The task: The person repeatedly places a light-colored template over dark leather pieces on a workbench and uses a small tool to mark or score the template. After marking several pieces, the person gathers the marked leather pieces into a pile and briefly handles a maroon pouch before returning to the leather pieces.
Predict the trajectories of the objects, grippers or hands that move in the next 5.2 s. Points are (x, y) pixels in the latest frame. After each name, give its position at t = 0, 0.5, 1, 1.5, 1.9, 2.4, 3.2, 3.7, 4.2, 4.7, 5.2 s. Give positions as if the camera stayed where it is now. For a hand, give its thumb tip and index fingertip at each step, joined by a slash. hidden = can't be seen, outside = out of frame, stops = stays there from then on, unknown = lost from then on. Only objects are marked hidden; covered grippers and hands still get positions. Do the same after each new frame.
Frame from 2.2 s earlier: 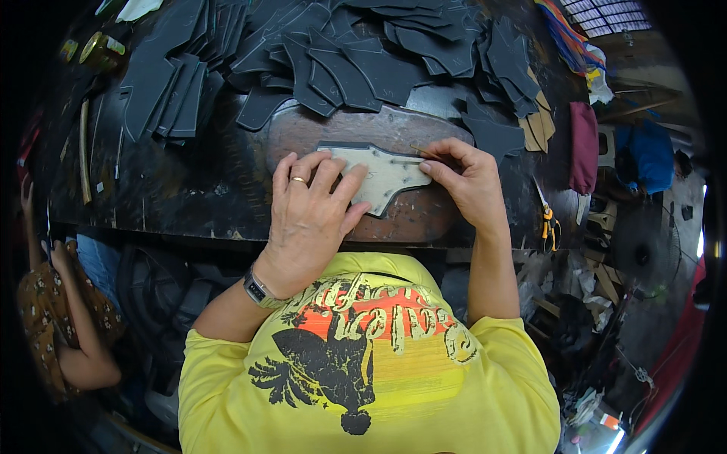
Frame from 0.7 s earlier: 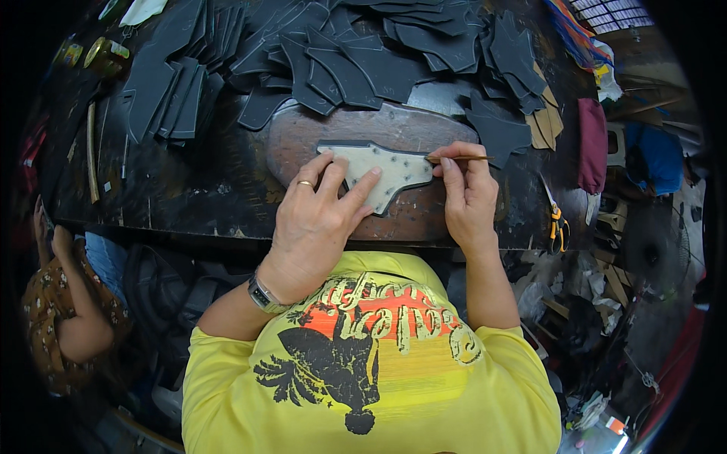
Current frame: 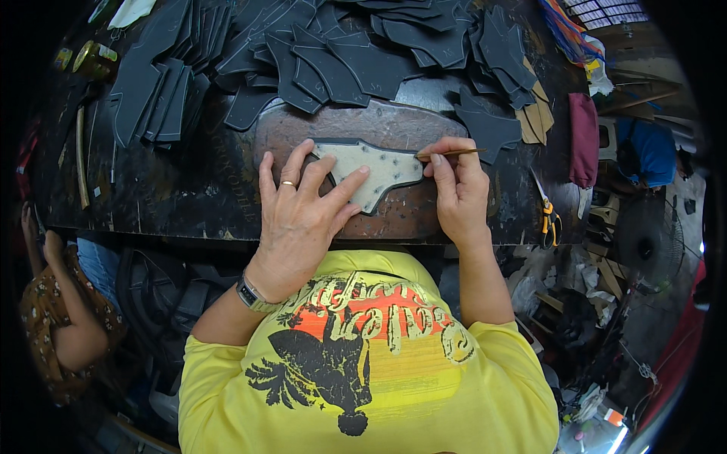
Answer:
thin brown marking tool: (448, 153) (461, 152) (421, 152) (456, 160) (448, 168) (455, 168) (438, 174) (408, 193) (392, 209) (455, 153) (444, 148)
right hand: (434, 156)/(431, 148) (447, 152)/(445, 143) (408, 154)/(399, 149) (447, 160)/(440, 153) (435, 169)/(429, 163) (433, 172)/(430, 163) (421, 177)/(415, 170) (392, 193)/(386, 187) (386, 204)/(378, 202) (438, 153)/(434, 146) (408, 168)/(406, 159)

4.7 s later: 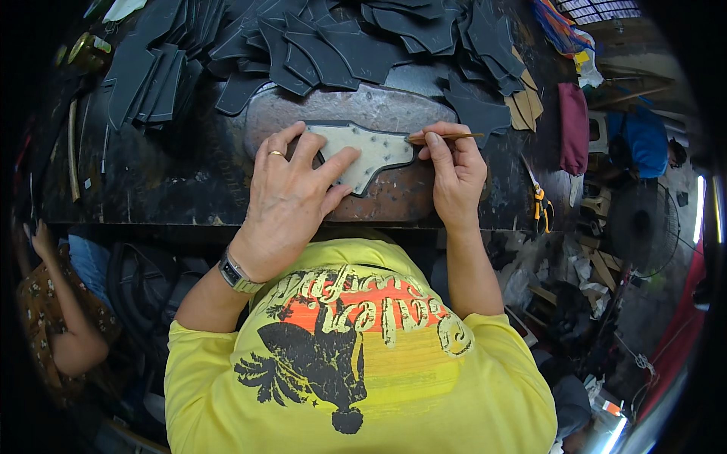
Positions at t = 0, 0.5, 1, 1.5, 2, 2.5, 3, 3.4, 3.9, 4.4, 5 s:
light-colored perforated template: (365, 153) (366, 152) (365, 152) (361, 152) (349, 145) (348, 150) (347, 154) (344, 154) (342, 155) (358, 157) (485, 41)
thin brown marking tool: (445, 136) (434, 131) (422, 125) (420, 115) (371, 161) (381, 141) (378, 122) (357, 113) (350, 93) (384, 129) hidden
dark leather piece: (366, 128) (366, 128) (365, 127) (359, 124) (356, 124) (354, 123) (336, 122) (325, 122) (320, 125) (359, 129) (479, 28)
left hand: (335, 188)/(354, 152) (334, 188)/(354, 151) (336, 188)/(354, 153) (339, 188)/(351, 153) (315, 187)/(327, 157) (317, 192)/(328, 160) (320, 190)/(327, 161) (319, 190)/(326, 162) (313, 188)/(321, 159) (305, 186)/(315, 158) (416, 158)/(424, 140)
right hand: (428, 137)/(424, 130) (398, 151)/(396, 142) (395, 131)/(391, 123) (398, 119)/(391, 112) (354, 173)/(344, 170) (357, 153)/(352, 144) (351, 134)/(346, 128) (339, 121)/(336, 117) (333, 103)/(328, 101) (369, 164)/(380, 139) (503, 38)/(504, 27)

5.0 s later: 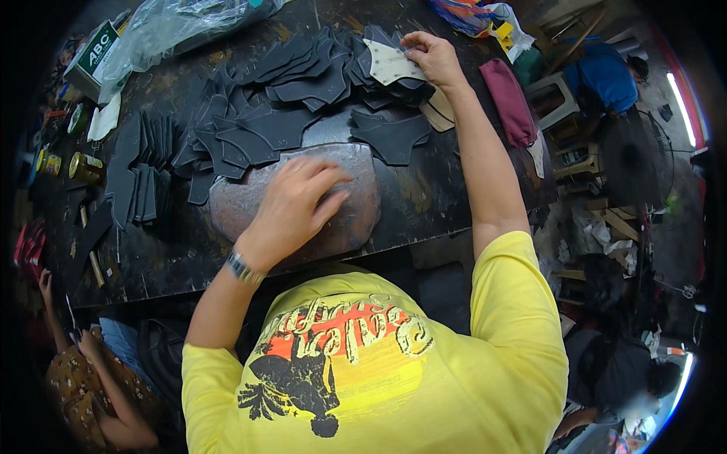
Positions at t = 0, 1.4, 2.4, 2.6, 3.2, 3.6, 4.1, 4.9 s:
light-colored perforated template: (390, 64) (298, 218) (304, 221) (304, 221) (303, 213) stops
thin brown marking tool: hidden (301, 190) (299, 193) (306, 192) (324, 176) (321, 181) (333, 180) (329, 181)
dark leather piece: (393, 134) (278, 197) (282, 199) (283, 199) (295, 191) stops
left hand: (341, 196)/(342, 179) (255, 216)/(247, 191) (289, 249)/(286, 224) (292, 251)/(289, 226) (297, 245)/(286, 218) (295, 245)/(289, 221) (298, 247)/(290, 223) (300, 249)/(297, 224)
right hand: (403, 53)/(400, 42) (304, 201)/(297, 184) (308, 201)/(305, 187) (308, 202)/(305, 185) (327, 194)/(327, 181) (326, 195)/(325, 182) (337, 196)/(334, 181) (337, 196)/(333, 182)

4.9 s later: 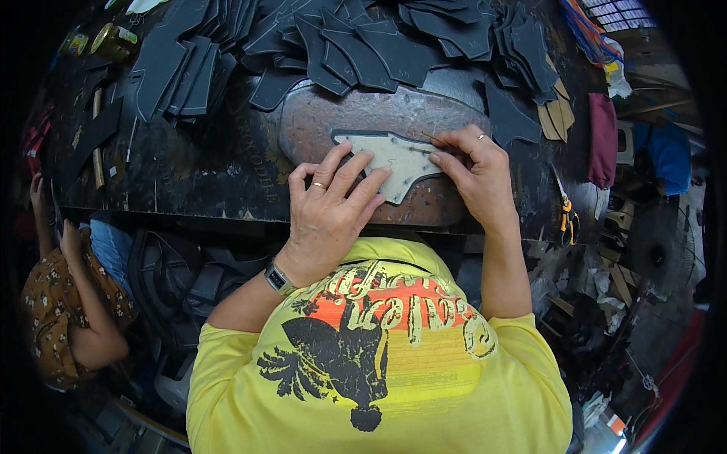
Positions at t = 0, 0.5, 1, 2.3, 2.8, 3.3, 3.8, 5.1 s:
thin brown marking tool: (433, 138) (432, 143) (453, 137) (456, 151) (450, 163) (451, 165) (424, 130) (484, 144)
dark leather piece: (393, 135) (393, 135) (399, 138) (405, 144) (406, 146) (400, 144) (376, 137) (406, 140)
left hand: (374, 200)/(385, 172) (375, 202)/(383, 176) (372, 199)/(393, 167) (361, 203)/(397, 170) (359, 204)/(397, 170) (361, 206)/(399, 172) (365, 206)/(401, 169) (366, 198)/(400, 167)
right hand: (435, 157)/(438, 141) (435, 157)/(435, 140) (448, 155)/(449, 140) (465, 158)/(462, 144) (441, 181)/(446, 150) (445, 179)/(447, 154) (425, 134)/(413, 118) (472, 147)/(471, 133)

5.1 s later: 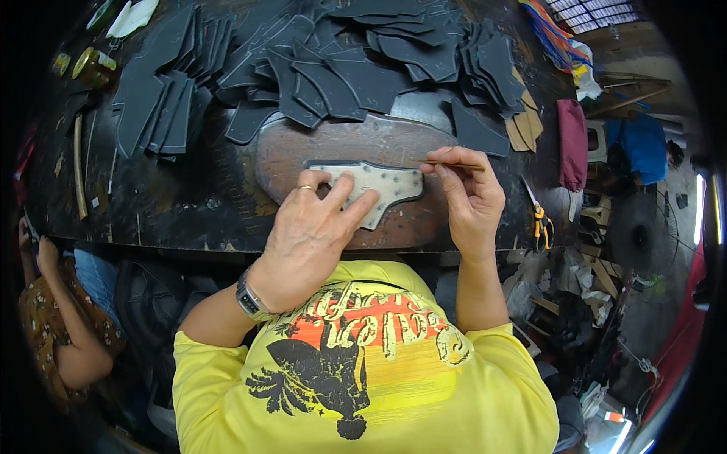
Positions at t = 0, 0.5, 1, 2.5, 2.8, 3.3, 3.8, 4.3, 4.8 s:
thin brown marking tool: (452, 165) (449, 170) (443, 159) (406, 210) (398, 234) (397, 217) (453, 180) (455, 176) (432, 180)
right hand: (440, 168)/(439, 155) (438, 171)/(438, 163) (428, 161)/(423, 160) (401, 208)/(392, 203) (385, 230)/(378, 227) (399, 217)/(389, 213) (434, 182)/(424, 178) (441, 177)/(433, 170) (425, 179)/(415, 175)

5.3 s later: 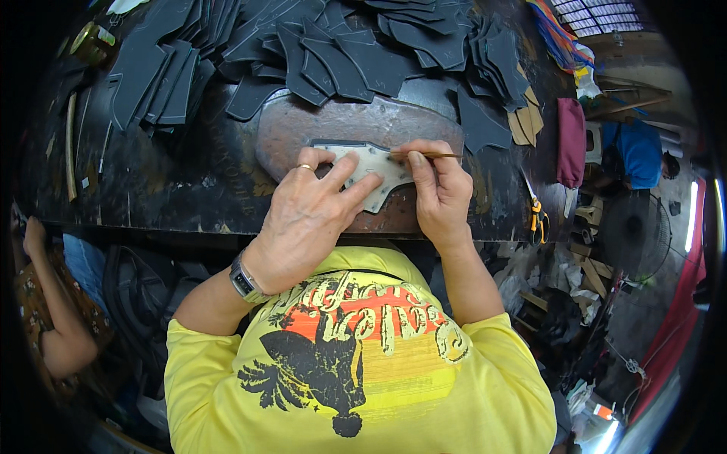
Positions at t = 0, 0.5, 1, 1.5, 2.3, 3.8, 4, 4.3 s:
light-colored perforated template: (378, 170) (368, 170) (366, 167) (361, 165) (359, 171) (502, 44) (534, 82) (552, 133)
thin brown marking tool: (425, 154) (403, 167) (384, 183) (384, 180) (380, 155) hidden hidden (569, 164)
dark leather piece: (377, 146) (369, 143) (371, 143) (372, 143) (357, 138) (499, 50) stops
left hand: (345, 207)/(372, 176) (345, 206)/(356, 176) (324, 206)/(340, 179) (325, 204)/(340, 179) (326, 205)/(341, 179) (427, 141)/(430, 115) (456, 108)/(458, 85) (479, 109)/(484, 100)
right hand: (402, 155)/(397, 151) (399, 166)/(387, 166) (371, 188)/(366, 186) (367, 177)/(363, 175) (363, 160)/(358, 155) (518, 61)/(522, 59) (547, 105)/(542, 101) (557, 155)/(555, 145)

